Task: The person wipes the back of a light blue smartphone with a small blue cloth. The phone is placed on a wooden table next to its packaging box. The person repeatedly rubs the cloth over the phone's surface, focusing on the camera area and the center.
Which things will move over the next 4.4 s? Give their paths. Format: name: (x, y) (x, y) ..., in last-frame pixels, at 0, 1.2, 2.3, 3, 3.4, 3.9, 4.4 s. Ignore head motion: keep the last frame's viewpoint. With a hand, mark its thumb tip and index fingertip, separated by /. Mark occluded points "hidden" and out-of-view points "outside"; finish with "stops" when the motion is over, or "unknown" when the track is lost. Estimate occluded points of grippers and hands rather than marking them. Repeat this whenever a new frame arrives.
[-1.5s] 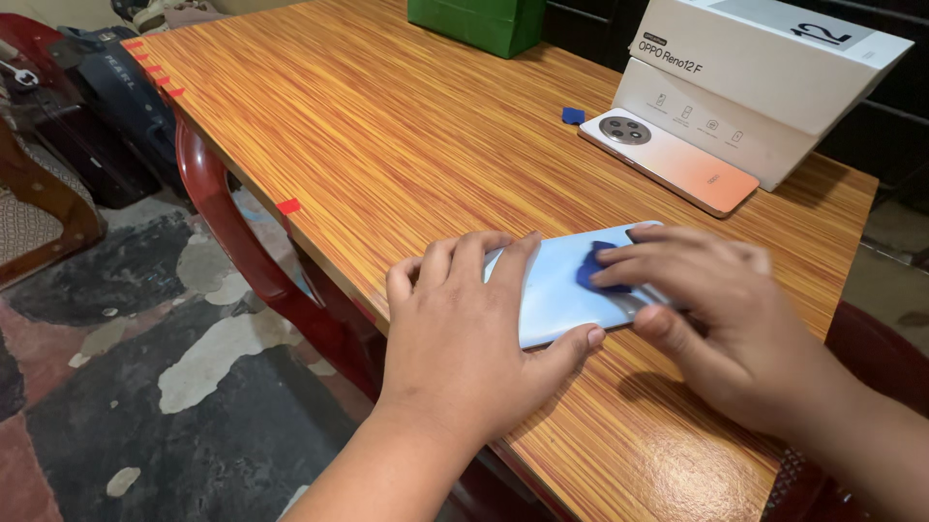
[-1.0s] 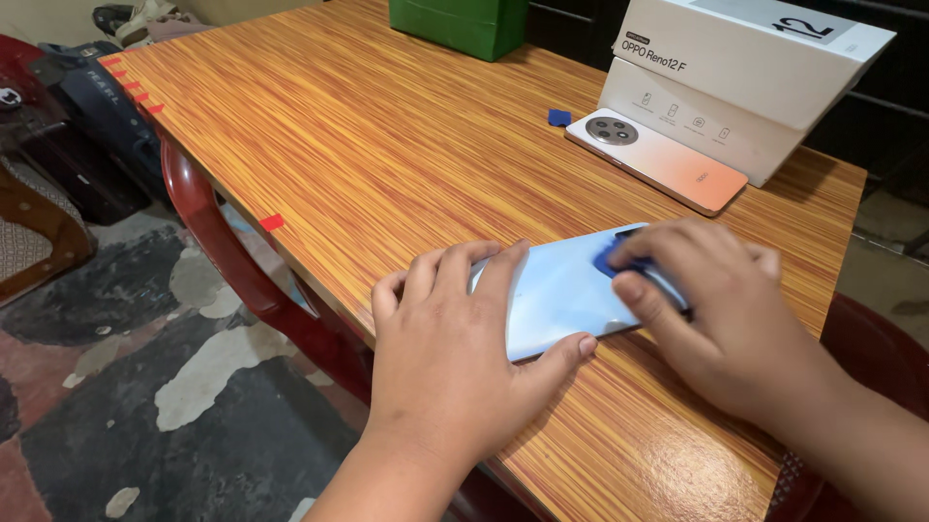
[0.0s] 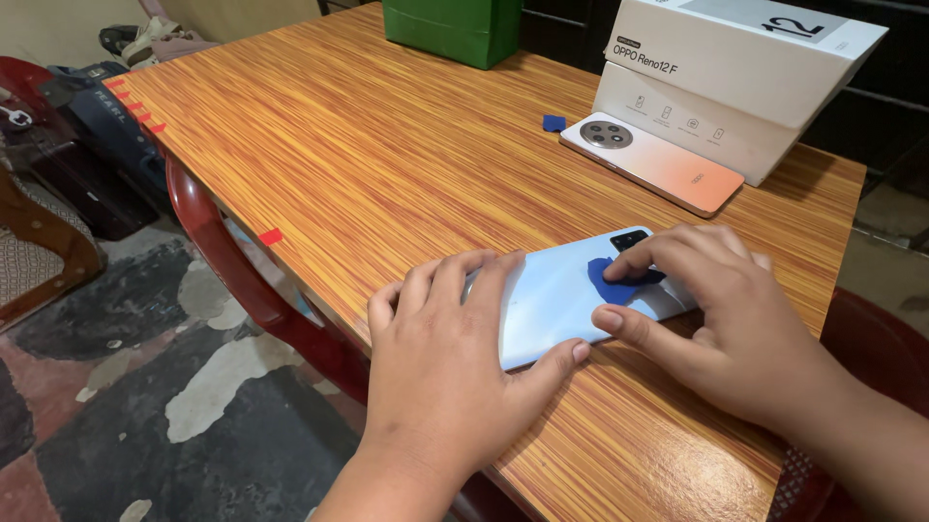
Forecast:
small blue cloth: (618, 278) (593, 260) (574, 300) (622, 263) (615, 236) (618, 233) (632, 263)
right hand: (601, 326)/(620, 283) (607, 314)/(597, 267) (617, 323)/(582, 301) (642, 277)/(636, 270) (613, 293)/(621, 226) (608, 293)/(623, 223) (613, 299)/(628, 271)

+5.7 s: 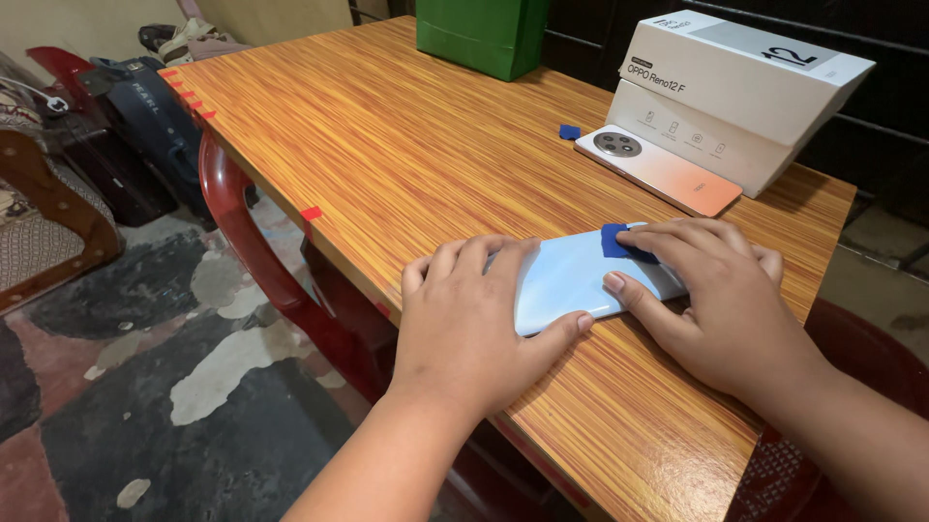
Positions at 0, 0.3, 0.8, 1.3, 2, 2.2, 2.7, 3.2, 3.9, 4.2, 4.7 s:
small blue cloth: (620, 241) (620, 242) (620, 242) (612, 249) (594, 262) (605, 237) (602, 242) (598, 247) (618, 248) (610, 239) (582, 247)
right hand: (611, 291)/(626, 244) (613, 290)/(627, 245) (613, 287)/(629, 244) (612, 299)/(621, 252) (617, 305)/(604, 266) (609, 290)/(612, 237) (609, 298)/(609, 247) (616, 293)/(615, 246) (626, 282)/(620, 248) (620, 293)/(623, 247) (607, 306)/(593, 242)

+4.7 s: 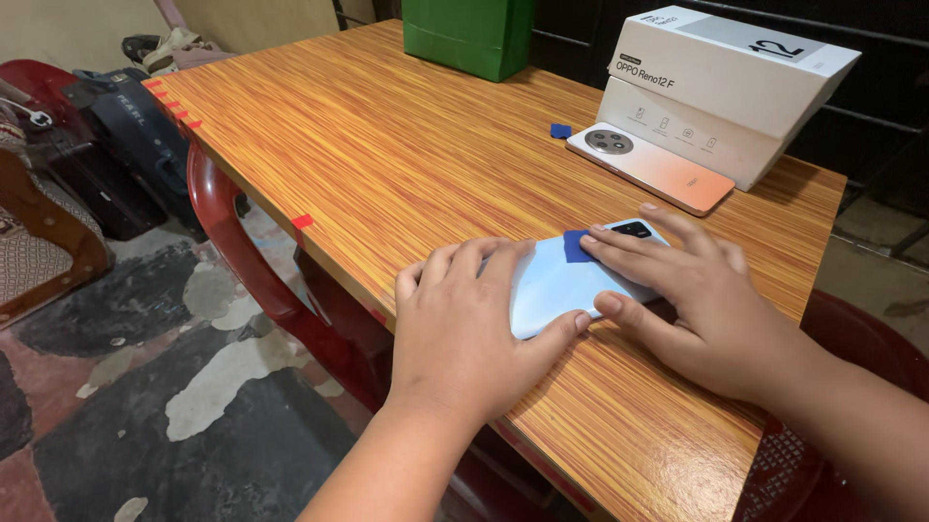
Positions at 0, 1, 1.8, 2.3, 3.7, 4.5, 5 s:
small blue cloth: (579, 246) (585, 236) (620, 260) (638, 272) (635, 264) (633, 271) (634, 277)
right hand: (606, 306)/(590, 242) (601, 288)/(598, 230) (607, 287)/(615, 241) (597, 283)/(634, 241) (590, 300)/(634, 255) (603, 297)/(636, 258) (655, 248)/(639, 264)

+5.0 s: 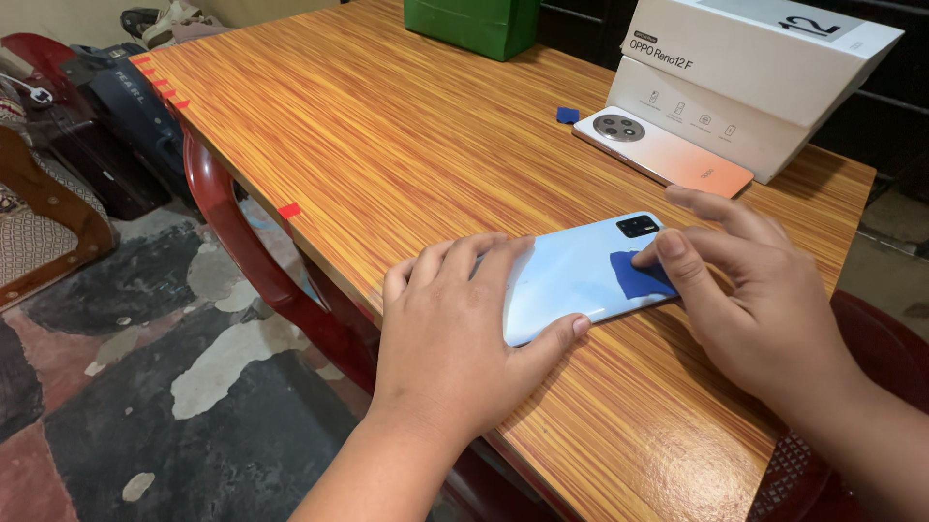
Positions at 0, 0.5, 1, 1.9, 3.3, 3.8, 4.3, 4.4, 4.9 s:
small blue cloth: (642, 274) (643, 267) (624, 261) (622, 235) (634, 245) (595, 267) (496, 256) (506, 263) (515, 279)
light blue smartphone: (563, 280) (564, 279) (564, 277) (563, 277) (573, 287) (525, 300) (566, 271) (559, 272) (558, 278)
left hand: (588, 323)/(521, 240) (588, 324)/(523, 241) (589, 322)/(520, 243) (587, 319)/(520, 241) (577, 341)/(527, 264) (632, 335)/(590, 251) (571, 312)/(476, 252) (565, 320)/(494, 263) (605, 330)/(489, 273)
right hand: (666, 244)/(647, 260) (676, 230)/(643, 256) (643, 258)/(633, 252) (625, 277)/(628, 235) (641, 282)/(652, 209) (640, 297)/(625, 253) (624, 317)/(605, 238) (614, 319)/(604, 238) (622, 307)/(591, 222)

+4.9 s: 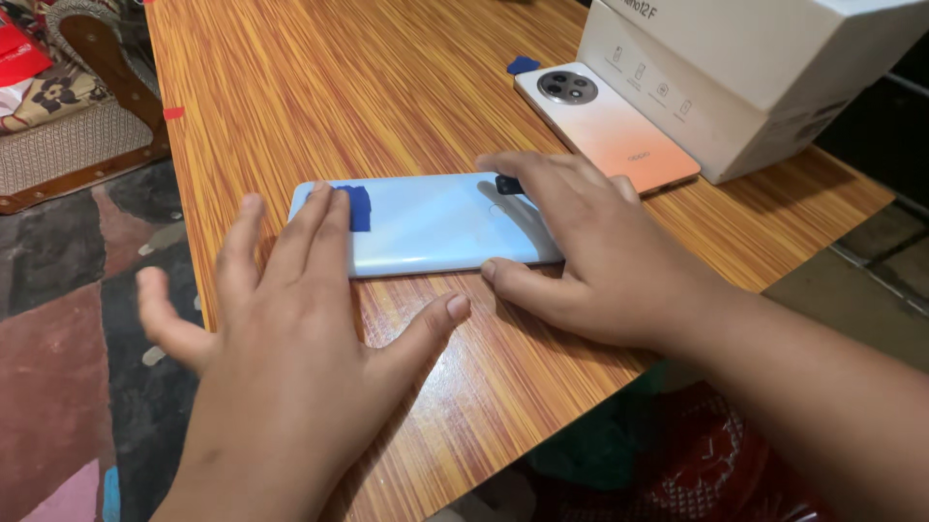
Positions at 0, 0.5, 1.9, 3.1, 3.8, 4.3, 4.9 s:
small blue cloth: (348, 209) (407, 233) (357, 215) (376, 212) (380, 209) (364, 208) (349, 205)
left hand: (459, 295)/(325, 196) (449, 303)/(439, 199) (433, 289)/(377, 207) (430, 294)/(404, 204) (435, 287)/(407, 205) (433, 288)/(383, 205) (430, 290)/(325, 196)

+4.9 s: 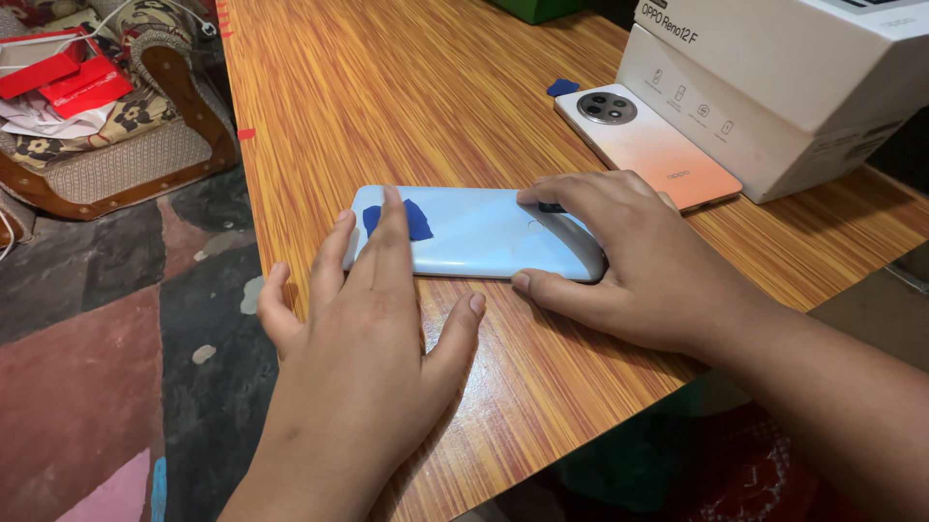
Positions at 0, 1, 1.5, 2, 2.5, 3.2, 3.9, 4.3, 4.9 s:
small blue cloth: (398, 220) (454, 238) (422, 227) (464, 246) (463, 240) (460, 239) (419, 223) (439, 229) (441, 228)
left hand: (466, 301)/(377, 213) (483, 311)/(468, 231) (462, 301)/(428, 224) (450, 301)/(475, 254) (520, 348)/(467, 250) (487, 303)/(463, 246) (492, 311)/(436, 219) (509, 321)/(452, 229) (506, 328)/(447, 234)
right hand: (525, 287)/(532, 202) (524, 290)/(533, 204) (540, 279)/(535, 198) (538, 277)/(531, 197) (539, 278)/(531, 195) (543, 277)/(539, 197) (541, 280)/(537, 198) stops

